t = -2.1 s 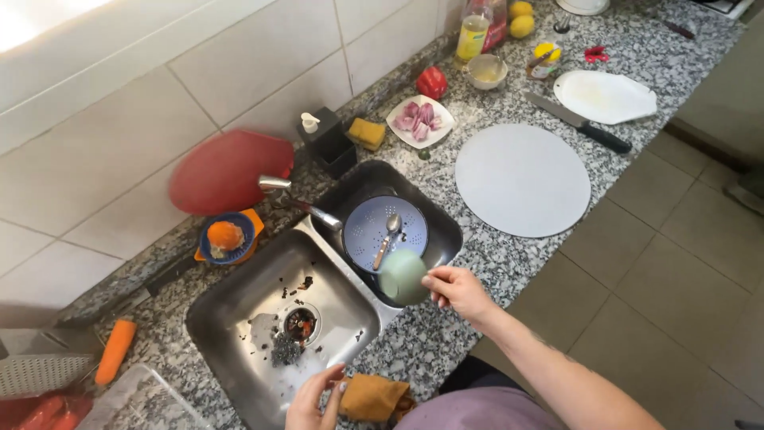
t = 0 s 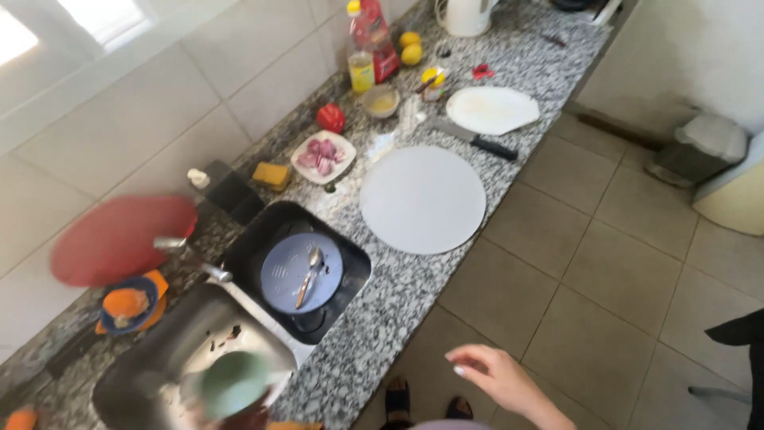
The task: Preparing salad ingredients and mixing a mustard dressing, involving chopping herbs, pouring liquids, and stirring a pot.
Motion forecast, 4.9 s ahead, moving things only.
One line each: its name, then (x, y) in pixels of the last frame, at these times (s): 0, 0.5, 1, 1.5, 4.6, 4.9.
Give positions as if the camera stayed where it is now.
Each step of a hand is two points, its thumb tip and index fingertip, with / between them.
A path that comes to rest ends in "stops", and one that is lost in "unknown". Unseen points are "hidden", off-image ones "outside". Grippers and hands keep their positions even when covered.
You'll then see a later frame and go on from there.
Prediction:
small green bowl: hidden (366, 345) (419, 350) (466, 356) (585, 243) (655, 104)
orange cleaning cloth: (294, 425) outside (391, 323) (370, 237) hidden hidden
right hand: (458, 374)/(447, 365) (388, 372)/(384, 365) (436, 381)/(433, 374) (474, 392)/(472, 382) (601, 282)/(592, 275) (667, 173)/(662, 147)

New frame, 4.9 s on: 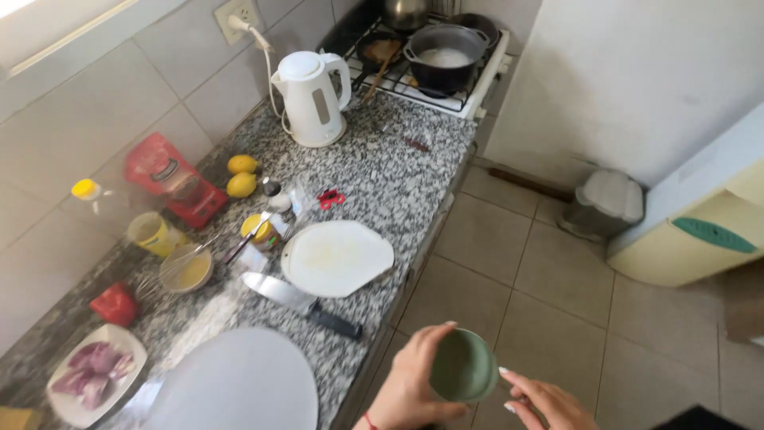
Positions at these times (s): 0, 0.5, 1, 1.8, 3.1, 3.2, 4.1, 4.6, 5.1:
small green bowl: (462, 365) (393, 186) (394, 148) (405, 124) stops
fork with dark red handle: (411, 142) (411, 142) (437, 62) (463, 60) (456, 47) (460, 58) (430, 56) (457, 55) (442, 37)
left hand: (462, 410)/(452, 326) (407, 201)/(376, 171) (414, 154)/(377, 145) (424, 126)/(388, 125) stops
right hand: (514, 408)/(504, 370) (432, 150)/(430, 139) (452, 56)/(439, 55) (480, 36)/(463, 49) (469, 38)/(461, 39) (475, 42)/(463, 49) (447, 48)/(431, 42) (465, 41)/(457, 51) (456, 28)/(455, 32)

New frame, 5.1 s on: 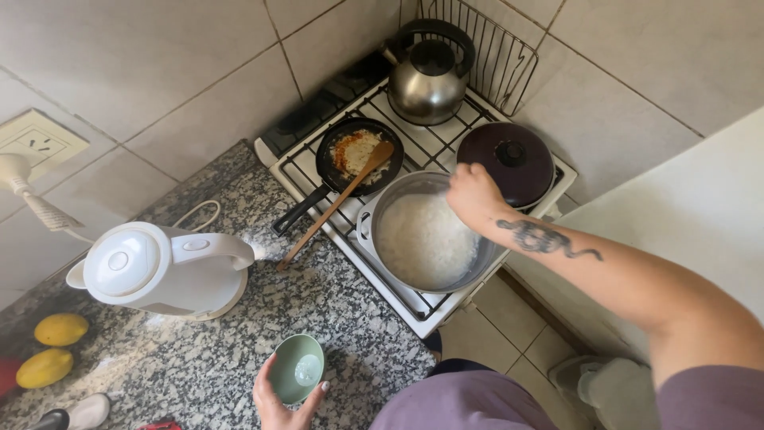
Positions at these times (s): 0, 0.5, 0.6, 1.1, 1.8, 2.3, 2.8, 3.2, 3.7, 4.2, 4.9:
fork with dark red handle: (448, 191) (437, 191) (451, 200) (445, 200) (422, 221) (406, 236) (452, 263) (459, 212) (466, 216) (453, 237) (454, 261)
right hand: (470, 198)/(466, 203) (456, 209)/(447, 193) (475, 221)/(459, 206) (463, 220)/(453, 203) (424, 202)/(431, 197) (424, 240)/(420, 230) (478, 258)/(460, 268) (477, 236)/(467, 219) (491, 229)/(478, 218) (472, 253)/(457, 244) (469, 258)/(465, 269)

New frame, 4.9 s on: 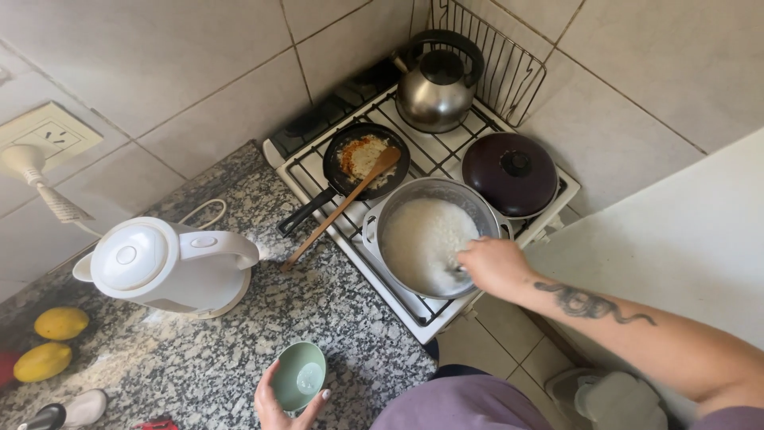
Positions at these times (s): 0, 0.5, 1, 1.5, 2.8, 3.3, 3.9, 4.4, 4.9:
small green bowl: (298, 375) (301, 380) (312, 365) (310, 365) (305, 361) outside outside outside outside
fork with dark red handle: (458, 266) (466, 232) (455, 265) (492, 262) (381, 317) (356, 339) hidden hidden hidden
left hand: (326, 393)/(277, 364) (328, 399)/(277, 368) (339, 384)/(286, 349) (374, 298)/(365, 289) (333, 377)/(270, 344) outside outside outside outside
right hand: (473, 265)/(469, 275) (482, 235)/(477, 236) (477, 261)/(469, 265) (521, 266)/(508, 261) (406, 327)/(389, 311) (337, 397)/(316, 373) outside outside outside

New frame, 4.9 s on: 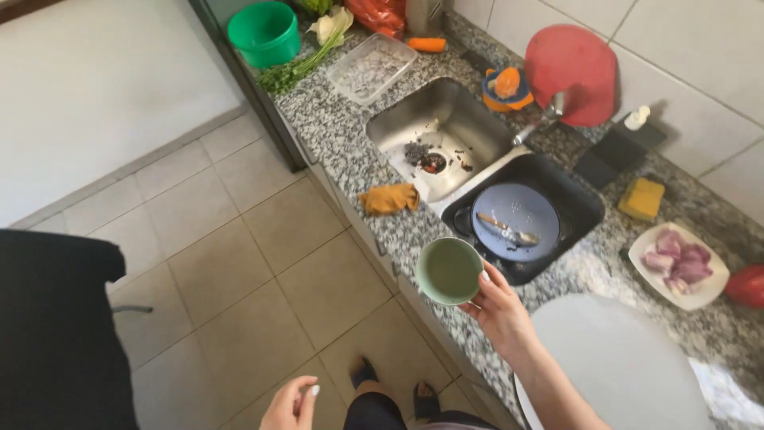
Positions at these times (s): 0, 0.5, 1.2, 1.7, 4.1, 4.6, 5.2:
small green bowl: (450, 271) (434, 178) (324, 143) (187, 185) outside stops
left hand: (313, 390)/(315, 382) (281, 262)/(282, 242) (273, 349)/(280, 365) (169, 376)/(177, 371) outside outside outside
right hand: (481, 278)/(475, 258) (451, 194)/(467, 183) (343, 143)/(352, 132) (212, 176)/(214, 171) outside outside outside

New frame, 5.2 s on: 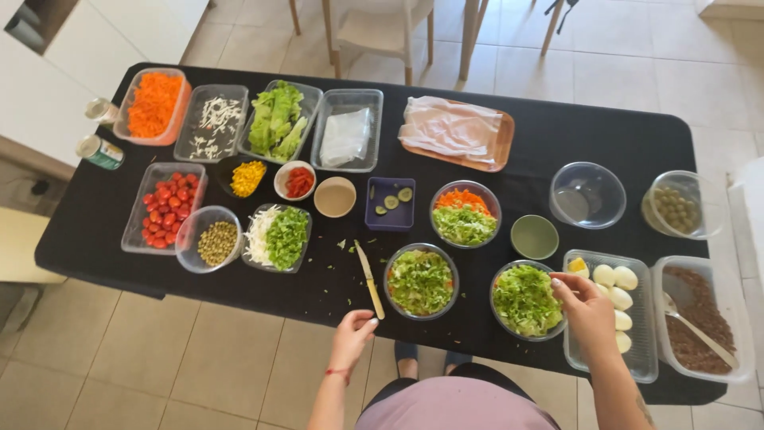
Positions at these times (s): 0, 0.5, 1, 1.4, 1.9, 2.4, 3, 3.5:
small green bowl: (535, 236) (535, 236) (531, 236) (532, 237) (584, 232) (461, 303) outside outside
left hand: (375, 321)/(373, 315) (362, 339)/(362, 336) (355, 368)/(355, 366) (365, 368)/(365, 366) (382, 355)/(384, 352) outside outside outside
right hand: (554, 283)/(550, 279) (563, 248)/(566, 243) (549, 238)/(558, 228) (559, 237)/(558, 235) (619, 232)/(616, 230) (494, 295)/(491, 288) outside outside

